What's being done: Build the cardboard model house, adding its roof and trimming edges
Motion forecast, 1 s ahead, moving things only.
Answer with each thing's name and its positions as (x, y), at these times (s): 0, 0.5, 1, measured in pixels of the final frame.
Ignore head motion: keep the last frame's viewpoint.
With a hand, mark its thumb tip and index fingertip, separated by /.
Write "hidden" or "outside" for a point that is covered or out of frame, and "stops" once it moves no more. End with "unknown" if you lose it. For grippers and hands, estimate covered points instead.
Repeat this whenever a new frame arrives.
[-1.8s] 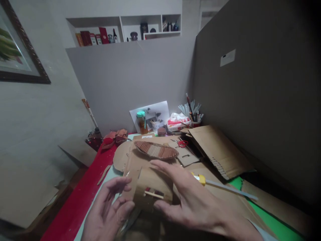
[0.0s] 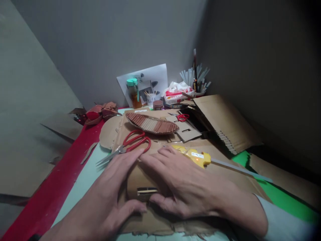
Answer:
curved cardboard cabin piece with window: (144, 184) (147, 180) (145, 178)
left hand: (147, 194)/(144, 151) (142, 188)/(141, 155) (140, 188)/(140, 153)
right hand: (152, 197)/(139, 165) (160, 193)/(149, 153) (162, 184)/(154, 162)

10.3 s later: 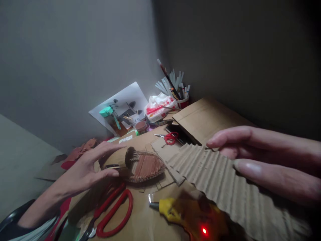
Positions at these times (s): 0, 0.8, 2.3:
corrugated cardboard strip: (228, 187) (229, 196) outside
left hand: (118, 170)/(124, 147) (120, 168)/(126, 144) (125, 176)/(131, 148)
right hand: (227, 163)/(215, 146) (219, 158)/(193, 133) (172, 196)/(160, 154)

